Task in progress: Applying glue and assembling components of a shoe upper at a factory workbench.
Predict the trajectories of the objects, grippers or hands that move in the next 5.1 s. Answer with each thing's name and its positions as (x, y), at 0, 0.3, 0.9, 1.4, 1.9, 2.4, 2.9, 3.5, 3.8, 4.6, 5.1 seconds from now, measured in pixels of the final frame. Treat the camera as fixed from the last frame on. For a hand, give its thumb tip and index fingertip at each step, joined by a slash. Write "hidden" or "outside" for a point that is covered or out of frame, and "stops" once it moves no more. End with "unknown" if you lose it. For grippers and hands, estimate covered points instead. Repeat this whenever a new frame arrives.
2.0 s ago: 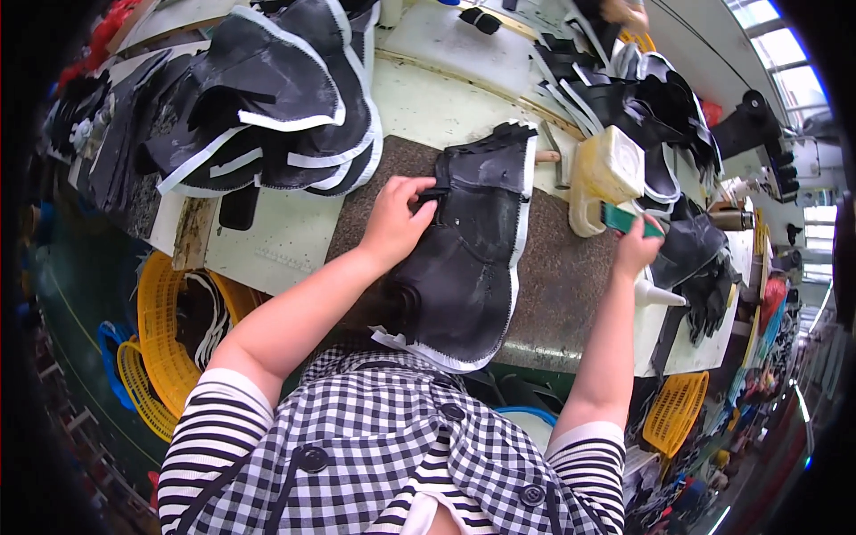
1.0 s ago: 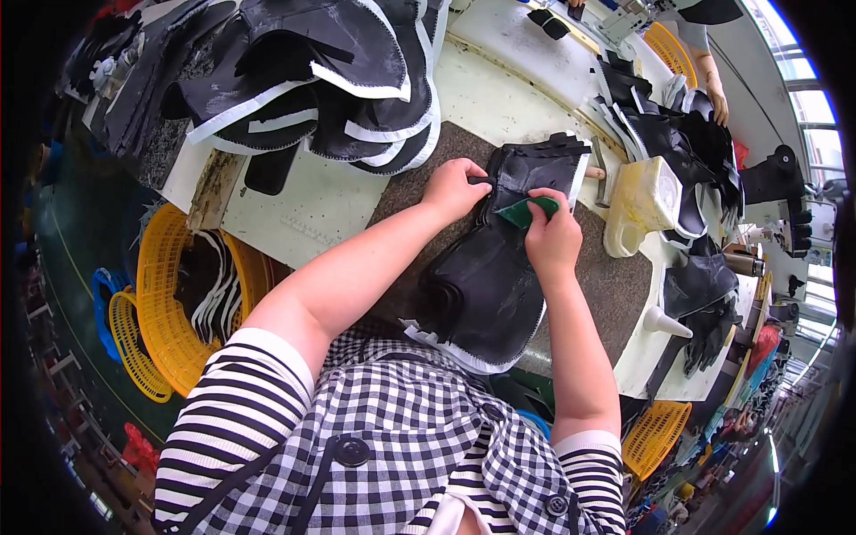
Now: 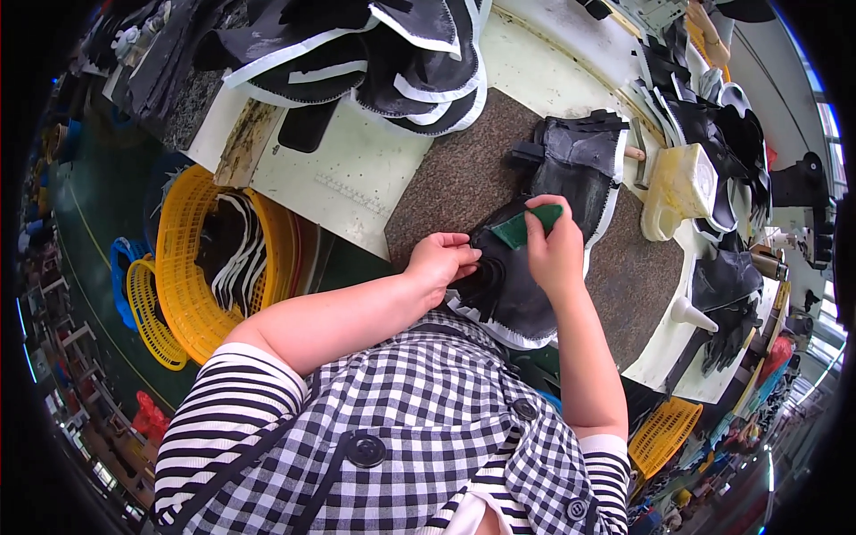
green glue brush: (524, 225) (521, 223) (539, 241) (512, 250) (627, 220) (687, 245) (673, 254) (617, 183) (645, 198) (678, 278) (692, 309)
black shoe upper with white trim: (542, 238) (547, 230) (551, 226) (552, 229) (550, 229) (554, 221) (554, 220) (561, 214) (576, 217) (569, 224) (656, 113)
left hand: (480, 250)/(467, 239) (483, 257)/(470, 241) (483, 256)/(467, 244) (482, 257)/(467, 246) (493, 200)/(486, 186) (530, 166)/(521, 146) (534, 145)/(525, 142) (556, 149)/(550, 146) (588, 157)/(586, 150) (517, 254)/(525, 246) (658, 93)/(665, 76)
right hand: (530, 219)/(532, 207) (523, 218)/(524, 205) (531, 268)/(522, 248) (518, 269)/(509, 255) (638, 212)/(635, 203) (688, 238)/(698, 240) (679, 245)/(687, 244) (615, 177)/(632, 172) (644, 189)/(651, 184) (683, 279)/(692, 281) (696, 320)/(698, 314)

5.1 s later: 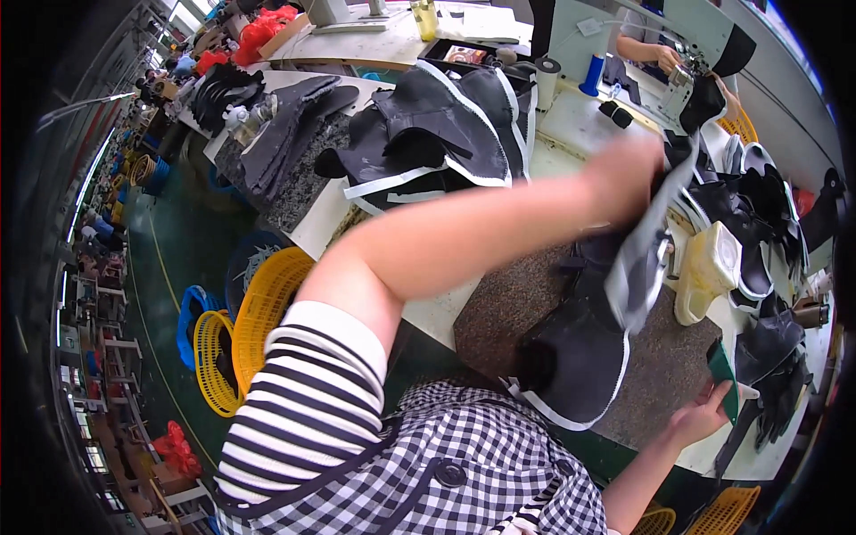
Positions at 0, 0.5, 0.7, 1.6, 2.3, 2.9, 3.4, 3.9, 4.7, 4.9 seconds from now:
green glue brush: (724, 377) (706, 361) (720, 336) (651, 252) (634, 246) (655, 243) (640, 314) (715, 321) (633, 345) (626, 351)
black shoe upper with white trim: (658, 207) (465, 67) (465, 119) (463, 131) stops
left hand: (652, 191)/(656, 175) (462, 95)/(465, 87) (460, 135)/(474, 116) (593, 296)/(616, 276) (593, 297)/(594, 270) (593, 294)/(596, 271) (595, 294)/(598, 271) (577, 345)/(594, 300) (564, 348)/(589, 299) (571, 350)/(601, 312)
right hand: (727, 386)/(731, 380) (711, 365)/(720, 362) (723, 336)/(734, 332) (658, 245)/(666, 240) (635, 249)/(635, 237) (654, 249)/(657, 241) (644, 313)/(645, 307) (718, 316)/(723, 310) (637, 340)/(637, 331) (631, 356)/(630, 344)

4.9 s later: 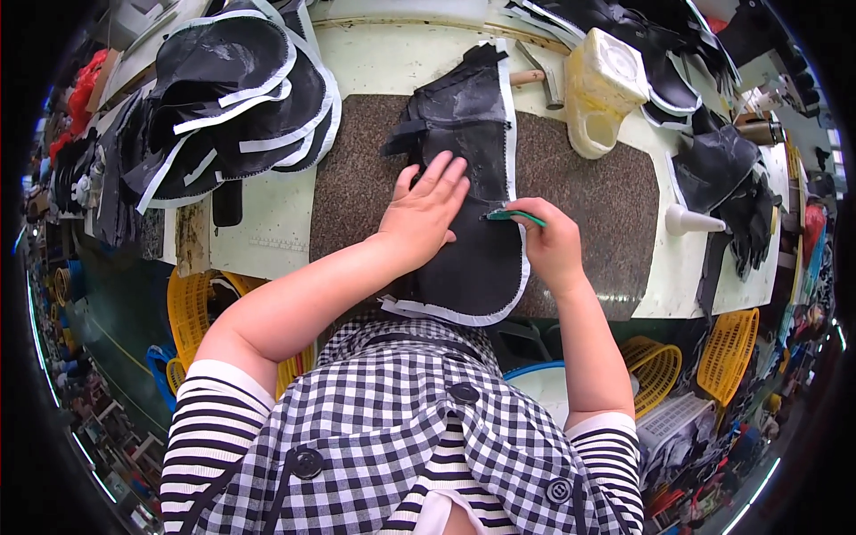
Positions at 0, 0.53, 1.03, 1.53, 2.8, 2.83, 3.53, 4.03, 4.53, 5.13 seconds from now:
green glue brush: (515, 215) (522, 274) (465, 311) (454, 301) (495, 295) (510, 283) (586, 163) (638, 154) (452, 91) (448, 108)
left hand: (450, 236)/(464, 179) (440, 257)/(474, 195) (418, 261)/(482, 197) (407, 247)/(475, 213) (410, 251)/(473, 215) (408, 252)/(474, 214) (408, 245)/(470, 213) (436, 258)/(471, 211) (421, 144)/(415, 146) (417, 141)/(412, 146)
right hand: (526, 218)/(515, 205) (529, 265)/(529, 256) (477, 312)/(468, 304) (468, 302)/(448, 291) (496, 310)/(494, 302) (509, 297)/(509, 289) (595, 166)/(597, 155) (645, 144)/(654, 139) (454, 90)/(453, 79) (448, 101)/(450, 87)

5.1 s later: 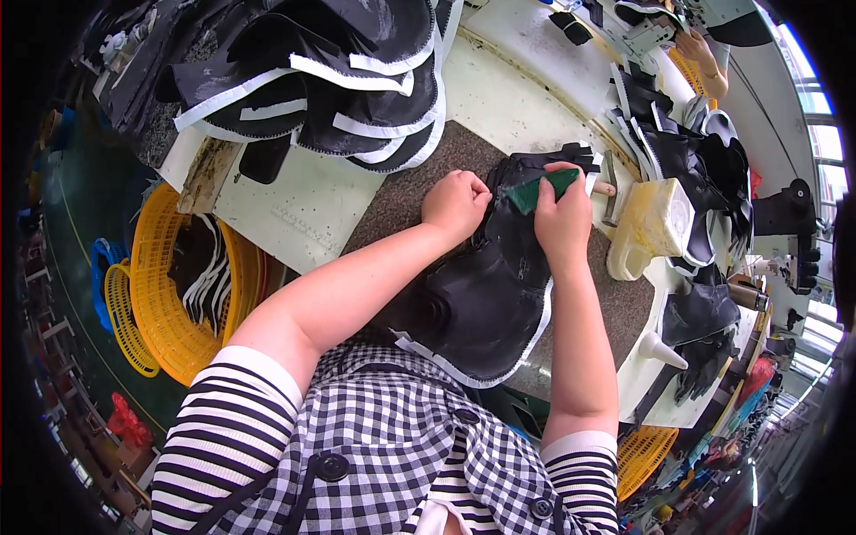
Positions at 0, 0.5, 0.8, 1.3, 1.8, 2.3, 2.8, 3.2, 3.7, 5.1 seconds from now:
green glue brush: (539, 190) (522, 228) (548, 252) (461, 296) (524, 279) (512, 296) (491, 302) (610, 287) (643, 265) (629, 251)
left hand: (487, 195)/(479, 196) (486, 191)/(480, 192) (463, 240)/(445, 218) (440, 291)/(422, 270) (434, 293)/(432, 270) (453, 291)/(459, 278) (444, 292)/(456, 282) (433, 265)/(431, 245) (489, 202)/(485, 193) (515, 204)/(506, 173)
right hand: (543, 184)/(550, 172) (534, 220)/(537, 210) (551, 244)/(560, 233) (470, 306)/(456, 296) (522, 279)/(528, 274) (507, 295)/(518, 288) (488, 314)/(486, 304) (618, 291)/(629, 284) (656, 267)/(663, 265) (629, 259)/(637, 253)

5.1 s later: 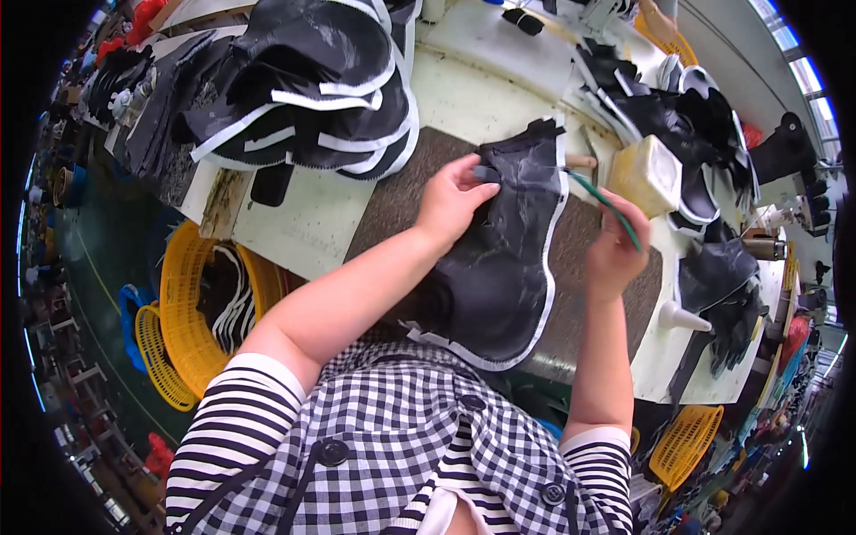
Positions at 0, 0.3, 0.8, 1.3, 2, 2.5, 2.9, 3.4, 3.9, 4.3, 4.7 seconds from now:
green glue brush: (606, 206) (617, 283) (535, 218) (632, 258) (636, 232) (597, 198) (553, 159) (525, 197) (568, 217) (559, 169) (566, 187)
black shoe upper with white trim: (503, 247) (506, 246) (502, 246) outside (298, 42) stops
left hand: (492, 187)/(481, 162) (453, 303)/(462, 292) (463, 296)/(472, 293) outside (375, 145)/(405, 135) (492, 222)/(511, 198) (496, 222)/(499, 191) (497, 222)/(496, 191) (496, 240)/(497, 188) stops
right hand: (609, 215)/(613, 205) (621, 285)/(630, 280) (543, 216)/(550, 205) (650, 267)/(654, 255) (646, 232)/(652, 231) (607, 192)/(615, 189) (560, 152)/(570, 142) (537, 196)/(526, 186) (563, 225)/(562, 218) (568, 161)/(571, 148) (569, 185)/(572, 177)

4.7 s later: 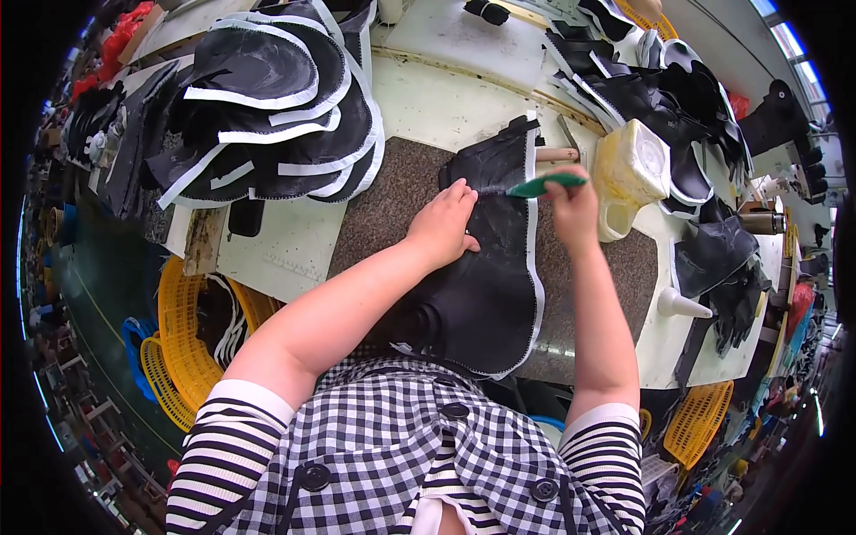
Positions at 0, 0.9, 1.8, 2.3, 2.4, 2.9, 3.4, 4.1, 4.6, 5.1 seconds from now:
green glue brush: (546, 185) (648, 225) (512, 352) (462, 333) (477, 337) (536, 330) (567, 326) (605, 214) (482, 169) (484, 222)
left hand: (475, 246)/(471, 193) (458, 319)/(475, 263) (449, 307)/(486, 255) (436, 300)/(488, 258) (436, 298)/(488, 259) (433, 300)/(484, 259) (435, 305)/(485, 259) (445, 208)/(436, 201) (451, 197)/(443, 198) (447, 195)/(440, 195)
right hand: (549, 182)/(552, 173) (650, 221)/(658, 219) (520, 345)/(522, 339) (474, 332)/(458, 333) (487, 334)/(471, 334) (535, 341)/(534, 335) (570, 322)/(571, 316) (614, 205)/(622, 196) (490, 157)/(495, 143) (492, 217)/(490, 206)

